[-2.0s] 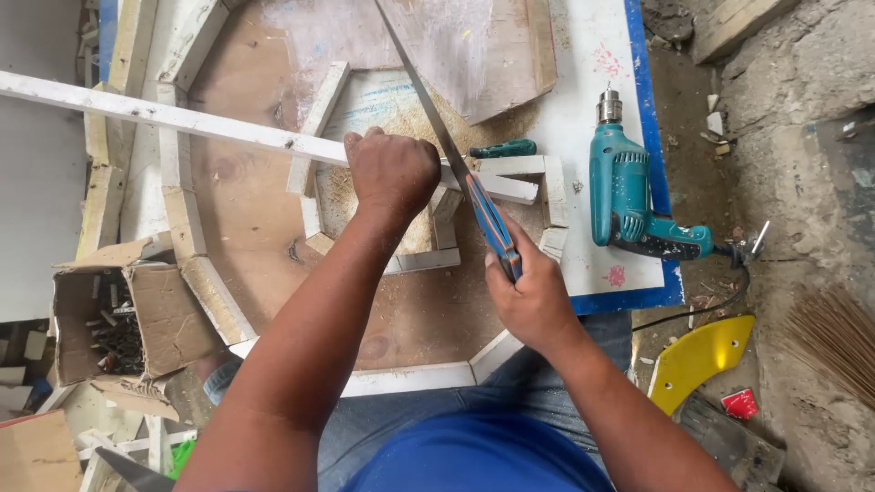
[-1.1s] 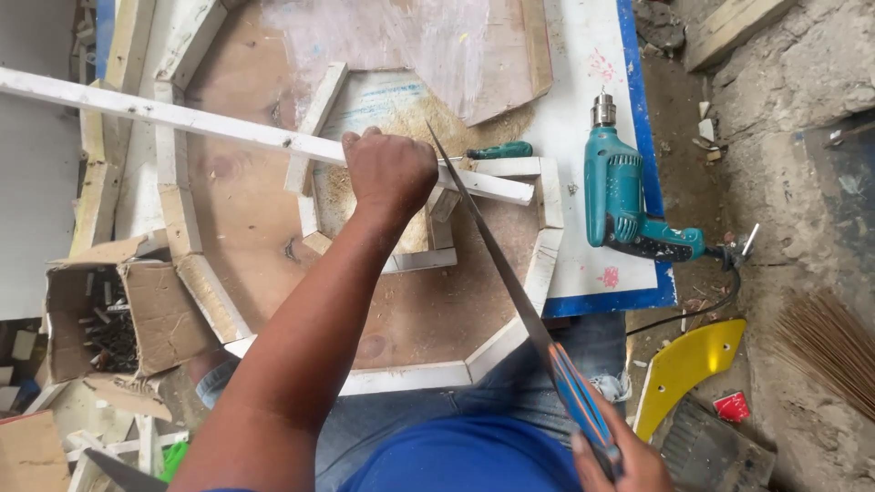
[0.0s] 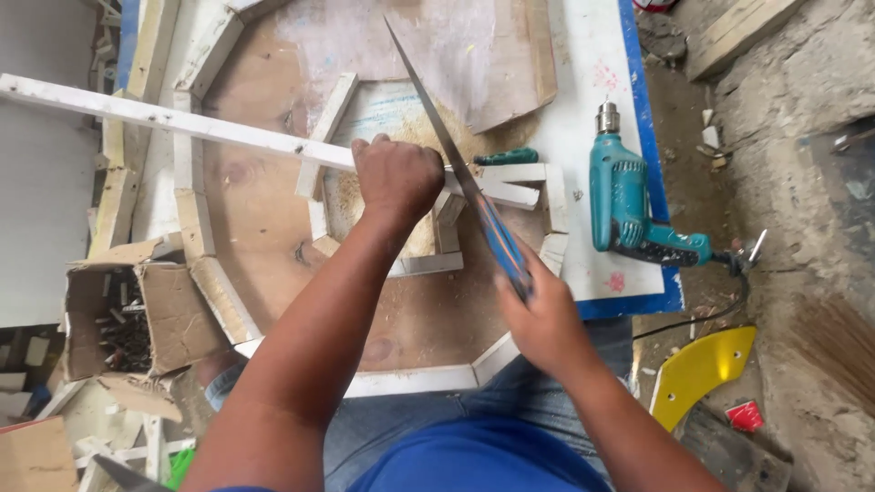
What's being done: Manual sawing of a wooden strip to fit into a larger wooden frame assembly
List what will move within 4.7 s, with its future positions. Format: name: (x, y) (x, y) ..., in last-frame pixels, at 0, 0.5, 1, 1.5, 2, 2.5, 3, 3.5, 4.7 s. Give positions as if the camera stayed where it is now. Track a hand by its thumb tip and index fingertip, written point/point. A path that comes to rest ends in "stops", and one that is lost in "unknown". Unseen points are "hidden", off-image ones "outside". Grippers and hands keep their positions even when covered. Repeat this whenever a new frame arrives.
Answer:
hand saw with blue handle: (458, 164) (440, 134) (495, 247) (529, 306) (484, 224) (448, 151) (449, 153) (547, 321) (461, 174)
left hand: (421, 155)/(420, 179) (423, 152)/(420, 186) (423, 151)/(416, 183) (419, 151)/(415, 189) (423, 151)/(416, 186) (422, 154)/(417, 180) (421, 152)/(410, 161) (405, 150)/(403, 167) (415, 150)/(403, 171)
right hand: (501, 278)/(500, 232) (481, 237)/(480, 198) (541, 357)/(545, 310) (585, 433)/(594, 382) (531, 341)/(532, 292) (484, 256)/(481, 219) (481, 267)/(488, 214) (627, 404)/(617, 410) (499, 294)/(508, 254)

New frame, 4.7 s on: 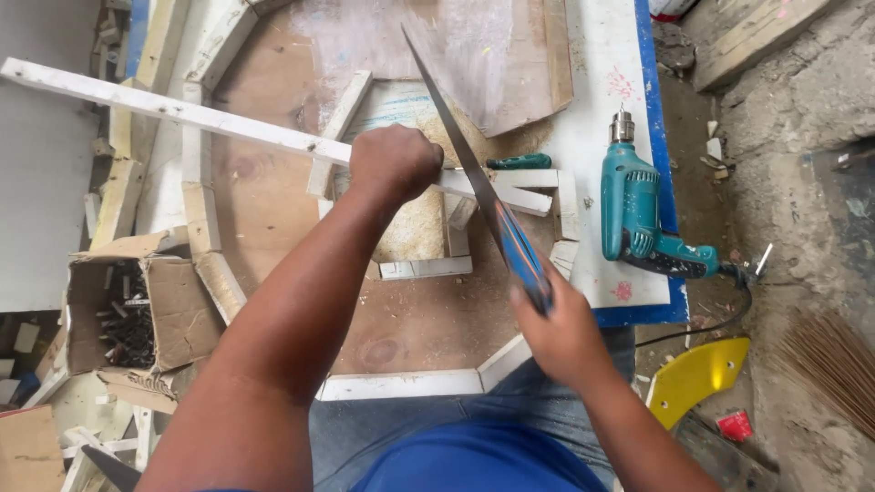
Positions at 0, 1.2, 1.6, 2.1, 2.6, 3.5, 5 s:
hand saw with blue handle: (476, 175) (460, 140) (549, 317) (510, 250) (458, 139) (529, 286) (552, 315)
right hand: (510, 297)/(519, 257) (494, 249)/(501, 212) (623, 447)/(603, 418) (556, 378)/(557, 336) (499, 252)/(498, 215) (581, 423)/(594, 369) (609, 460)/(614, 412)

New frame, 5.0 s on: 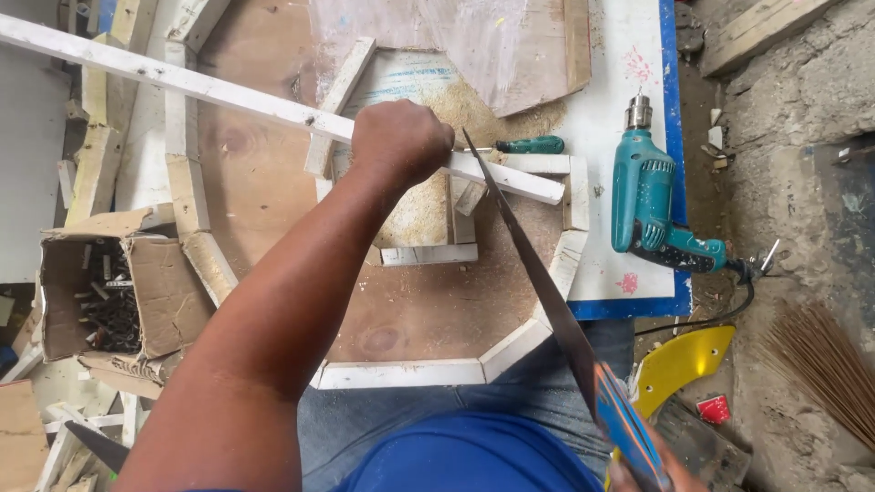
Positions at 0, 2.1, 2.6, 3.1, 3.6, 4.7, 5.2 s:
hand saw with blue handle: (556, 309) (540, 282) (524, 253) (478, 144) (503, 211) (564, 330) (496, 187)
right hand: (611, 456)/(616, 408) (600, 426)/(604, 383) (575, 389)/(580, 334) (511, 268)/(510, 244) (541, 332)/(544, 309) (618, 456)/(628, 416) (537, 314)/(537, 291)

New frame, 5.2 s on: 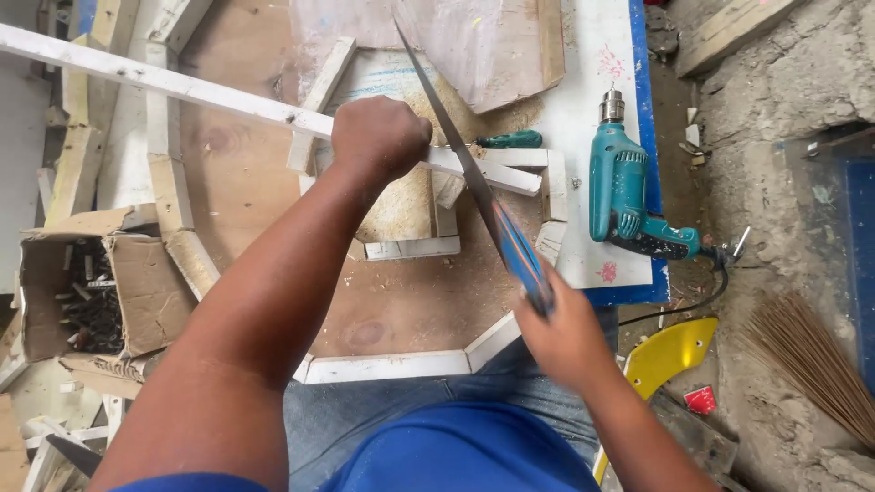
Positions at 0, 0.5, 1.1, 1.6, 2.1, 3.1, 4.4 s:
hand saw with blue handle: (473, 175) (449, 130) (490, 210) (547, 318) (476, 190) (520, 268) (531, 292)
right hand: (516, 296)/(517, 275) (488, 249)/(489, 234) (532, 330)/(530, 321) (596, 449)/(597, 407) (517, 315)/(523, 284) (568, 392)/(573, 364) (579, 422)/(590, 368)

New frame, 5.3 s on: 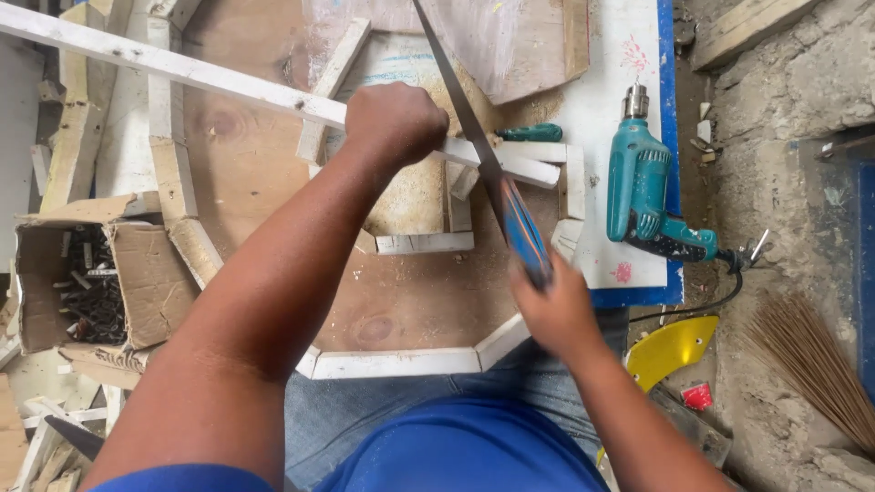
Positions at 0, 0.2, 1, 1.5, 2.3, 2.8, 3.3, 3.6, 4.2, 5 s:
hand saw with blue handle: (477, 139) (499, 204) (541, 286) (472, 138) (502, 215) (470, 141) (536, 185) (591, 215) (601, 201) (536, 179)
long white wooden strip: (262, 92) (262, 95) (266, 94) (258, 89) (260, 97) (238, 88) (217, 78) stops
short white wood piece: hidden hidden hidden hidden hidden (515, 163) (515, 163) (515, 163) (539, 217) (447, 243)
left hand: (423, 111)/(417, 136) (425, 108)/(414, 145) (427, 106)/(411, 140) (428, 106)/(408, 141) (430, 111)/(414, 147) (433, 108)/(408, 140) (428, 110)/(415, 144) (477, 97)/(456, 112) (500, 231)/(514, 217) (429, 206)/(445, 216)
right hand: (520, 283)/(516, 269) (541, 335)/(542, 303) (588, 421)/(594, 371) (514, 280)/(515, 256) (543, 343)/(548, 302) (507, 281)/(515, 229) (554, 336)/(556, 328) (589, 371)/(593, 378) (592, 361)/(607, 318) (519, 287)/(525, 259)

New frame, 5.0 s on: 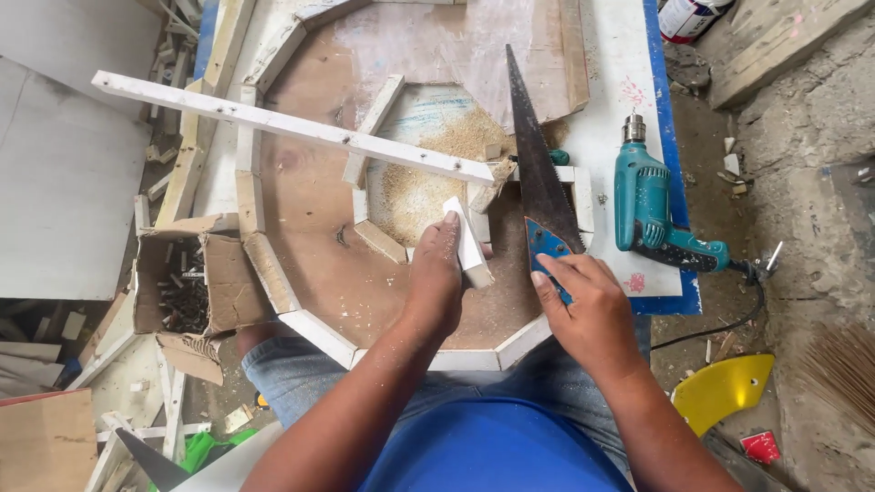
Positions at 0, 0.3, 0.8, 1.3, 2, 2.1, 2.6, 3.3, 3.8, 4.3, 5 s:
short white wood piece: (468, 243) (472, 246) (472, 269) (451, 258) (458, 273) (455, 269) (458, 268) (457, 258) (442, 256) (453, 118) (422, 68)
left hand: (451, 213)/(466, 225) (455, 223)/(460, 236) (474, 239)/(477, 259) (437, 231)/(439, 245) (451, 243)/(455, 261) (446, 243)/(450, 259) (460, 239)/(471, 250) (464, 237)/(450, 241) (460, 234)/(428, 229) (385, 134)/(386, 125) (400, 98)/(397, 64)
right hand: (532, 281)/(537, 258) (483, 281)/(491, 283) (476, 301)/(481, 325) (470, 296)/(474, 303) (473, 296)/(475, 312) (470, 297)/(475, 312) (490, 291)/(489, 317) (475, 295)/(477, 294) (484, 289)/(489, 277) (482, 139)/(475, 112) (447, 80)/(436, 60)

